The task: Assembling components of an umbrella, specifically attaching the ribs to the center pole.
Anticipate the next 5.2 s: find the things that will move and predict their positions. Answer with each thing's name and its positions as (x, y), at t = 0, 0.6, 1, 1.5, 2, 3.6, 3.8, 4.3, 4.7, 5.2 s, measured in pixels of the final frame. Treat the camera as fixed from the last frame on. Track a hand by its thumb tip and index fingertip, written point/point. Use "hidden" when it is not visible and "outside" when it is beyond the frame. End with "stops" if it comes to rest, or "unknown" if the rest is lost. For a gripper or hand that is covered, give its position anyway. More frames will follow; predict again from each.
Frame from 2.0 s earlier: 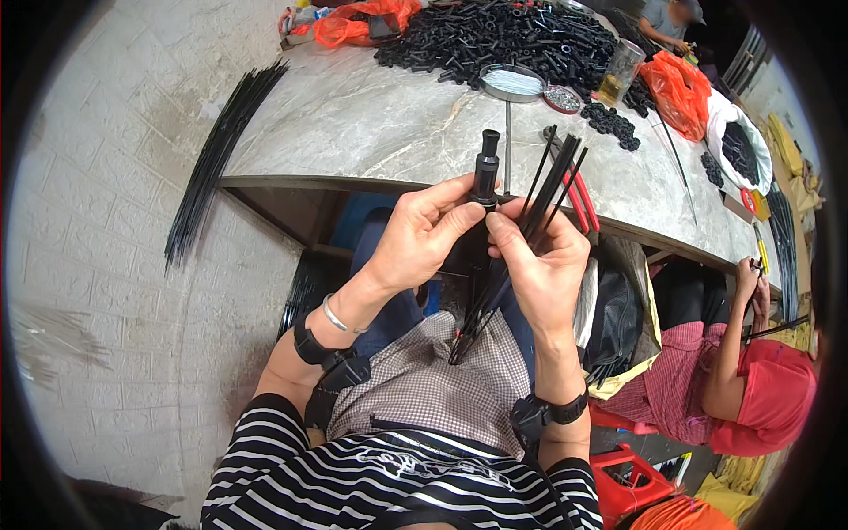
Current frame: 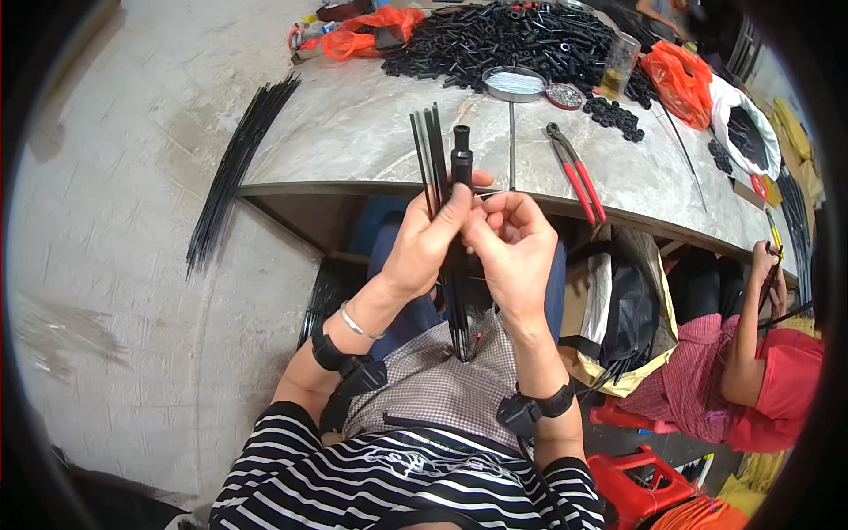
black umbrella rib and pole assembly: (456, 252) (422, 265) (433, 259) (446, 253) (440, 247) (444, 234) (449, 229) (422, 194) (351, 190) (324, 142)
left hand: (460, 190)/(484, 182) (407, 201)/(459, 198) (426, 201)/(472, 203) (441, 197)/(478, 201) (420, 196)/(476, 210) (418, 181)/(489, 206) (421, 176)/(499, 197) (377, 120)/(491, 123) (242, 70)/(280, 85) (313, 26)/(333, 65)
right hand: (459, 214)/(476, 209) (441, 248)/(444, 237) (453, 241)/(461, 239) (469, 236)/(479, 230) (454, 244)/(456, 242) (455, 237)/(455, 226) (487, 218)/(483, 208) (538, 207)/(536, 187) (563, 236)/(557, 232) (578, 186)/(588, 181)

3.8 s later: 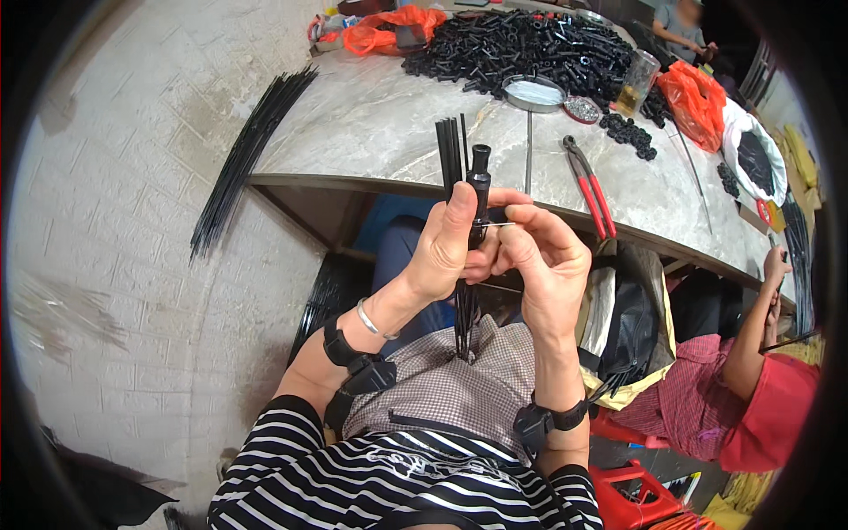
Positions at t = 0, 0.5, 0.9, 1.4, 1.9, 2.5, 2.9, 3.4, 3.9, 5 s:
black umbrella rib and pole assembly: (473, 236) (457, 199) (369, 188) (348, 136) (458, 131) (448, 165) (434, 167) (429, 166) (430, 172) (482, 198)
red-handled pincers: (588, 187) (588, 187) (588, 187) (583, 175) (591, 192) (497, 237) (478, 234) (459, 245) (514, 214) (584, 189)
left hand: (453, 180)/(522, 208) (427, 120)/(526, 135) (269, 54)/(306, 74) (349, 16)/(364, 58) (420, 88)/(465, 142) (418, 139)/(487, 176) (411, 152)/(473, 185) (401, 144)/(467, 183) (404, 143)/(454, 178) (459, 168)/(513, 169)
right hand: (512, 228)/(508, 218) (566, 223)/(565, 203) (578, 251)/(572, 246) (592, 203)/(602, 198) (588, 204)/(581, 208) (527, 276)/(502, 267) (508, 279)/(491, 277) (464, 284)/(466, 269) (530, 263)/(530, 242) (484, 228)/(489, 203)

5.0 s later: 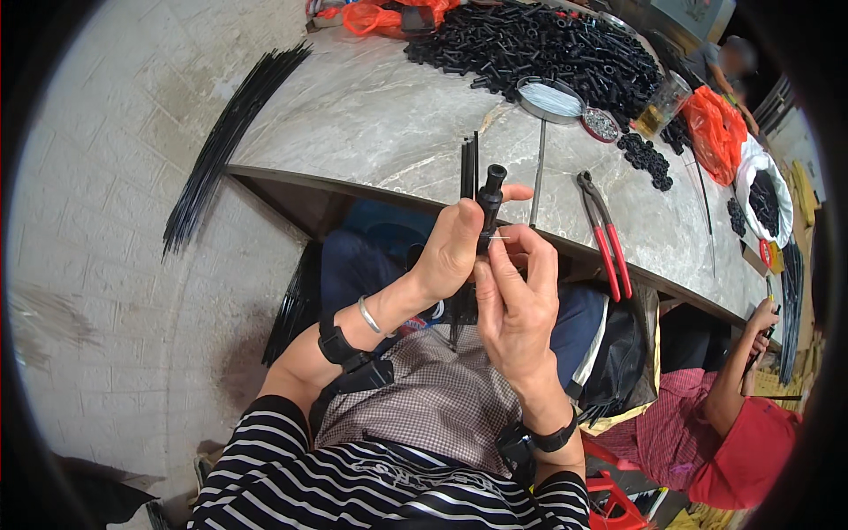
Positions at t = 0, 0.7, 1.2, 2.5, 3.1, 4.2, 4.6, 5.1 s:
black umbrella rib and pole assembly: (485, 232) (494, 243) (492, 250) (502, 191) (506, 202) (493, 227) (484, 222) (481, 221)
red-handled pincers: (604, 233) (604, 233) (604, 233) (560, 280) (556, 287) (526, 320) (532, 302) (531, 300)
left hand: (464, 204)/(524, 195) (479, 220)/(527, 205) (479, 261)/(517, 215) (505, 166)/(533, 204) (504, 180)/(532, 218) (482, 227)/(519, 235) (483, 224)/(514, 233) (469, 220)/(508, 232)
right hand: (483, 265)/(493, 238) (502, 260)/(523, 239) (501, 282)/(507, 276) (564, 317)/(563, 281) (560, 319)/(574, 286) (511, 375)/(529, 356) (543, 345)/(553, 313) (548, 341)/(557, 307)

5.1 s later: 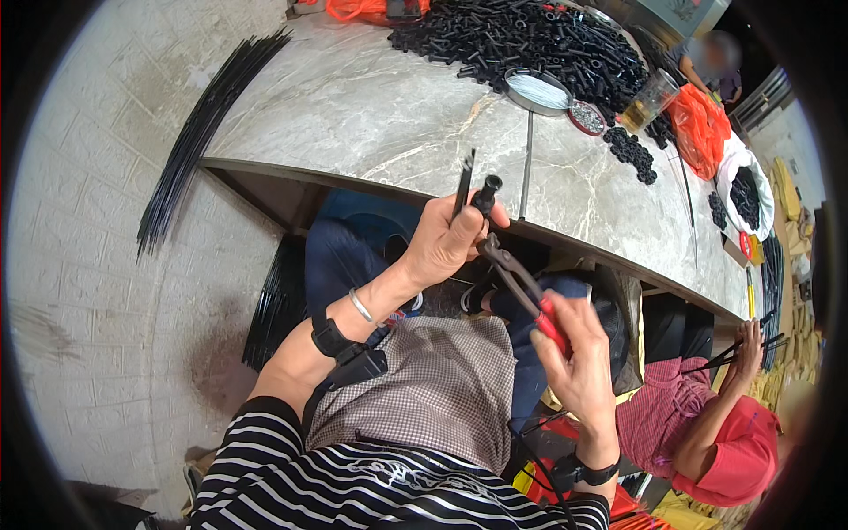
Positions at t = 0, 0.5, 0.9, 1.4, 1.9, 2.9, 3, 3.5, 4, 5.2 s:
black umbrella rib and pole assembly: (477, 215) (487, 219) (490, 226) (492, 219) (488, 216) (490, 219) (489, 216) (480, 208) (477, 219) (459, 231)
red-handled pincers: (527, 294) (522, 309) (530, 325) (520, 311) (521, 305) (523, 297) (525, 297) (598, 233) (601, 227) (601, 227)
left hand: (470, 214)/(501, 225) (479, 220)/(510, 231) (479, 230)/(515, 244) (478, 216)/(513, 251) (477, 212)/(505, 248) (491, 219)/(508, 248) (489, 213)/(511, 242) (495, 192)/(490, 231) (487, 223)/(480, 243) (471, 234)/(470, 256)
right hand: (542, 334)/(551, 300) (519, 376)/(519, 337) (537, 394)/(505, 359) (520, 358)/(516, 316) (519, 349)/(529, 305) (525, 341)/(535, 305) (527, 340)/(537, 315) (597, 271)/(611, 247) (631, 189)/(631, 181) (603, 110)/(599, 120)

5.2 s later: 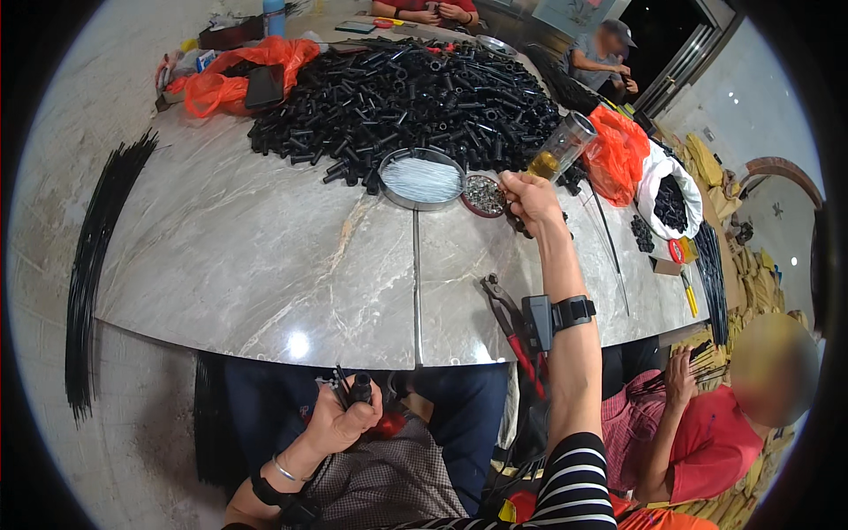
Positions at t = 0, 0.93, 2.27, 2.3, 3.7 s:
black umbrella rib and pole assembly: (354, 396) (354, 426) (356, 432) (355, 432) (360, 438)
left hand: (365, 410)/(374, 409) (366, 442)/(371, 435) (359, 469)/(381, 375) (359, 468)/(380, 374) (363, 472)/(392, 386)
right hand: (503, 172)/(499, 183) (548, 319)/(533, 313) (394, 429)/(398, 411) (393, 429)/(397, 412) (394, 444)/(400, 428)

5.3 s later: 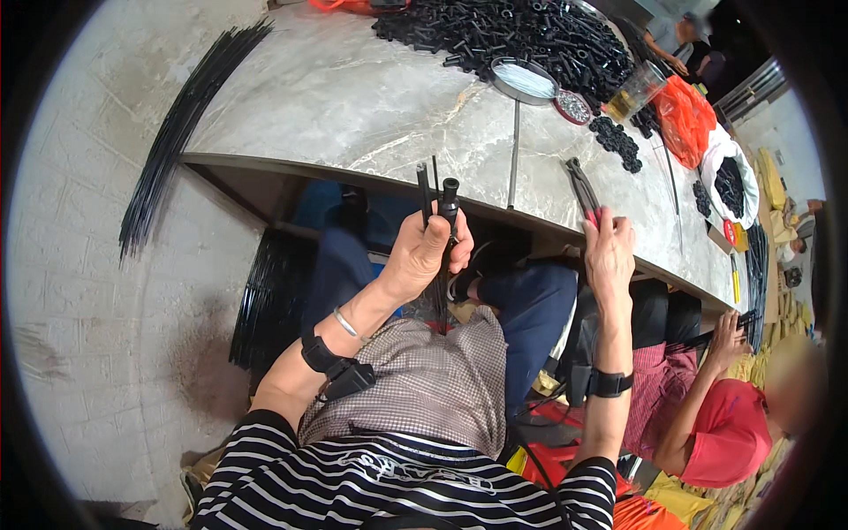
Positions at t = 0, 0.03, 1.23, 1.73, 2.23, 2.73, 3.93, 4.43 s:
black umbrella rib and pole assembly: (444, 232) (444, 231) (443, 237) (437, 231) (453, 230) (450, 228) (435, 232) (494, 334)
red-handled pincers: (587, 201) (588, 201) (495, 320) (494, 327) (513, 320) (493, 296) (597, 211) (597, 211)
left hand: (435, 223)/(460, 237) (435, 218)/(460, 235) (436, 211)/(473, 253) (426, 205)/(468, 234) (459, 214)/(479, 250) (444, 171)/(498, 212) (171, 161)/(194, 187) (164, 219)/(191, 243)
right hand: (586, 224)/(605, 208) (589, 225)/(604, 210) (519, 349)/(496, 352) (518, 348)/(493, 333) (531, 349)/(518, 355) (499, 337)/(501, 331) (550, 368)/(560, 306) (621, 386)/(617, 366)

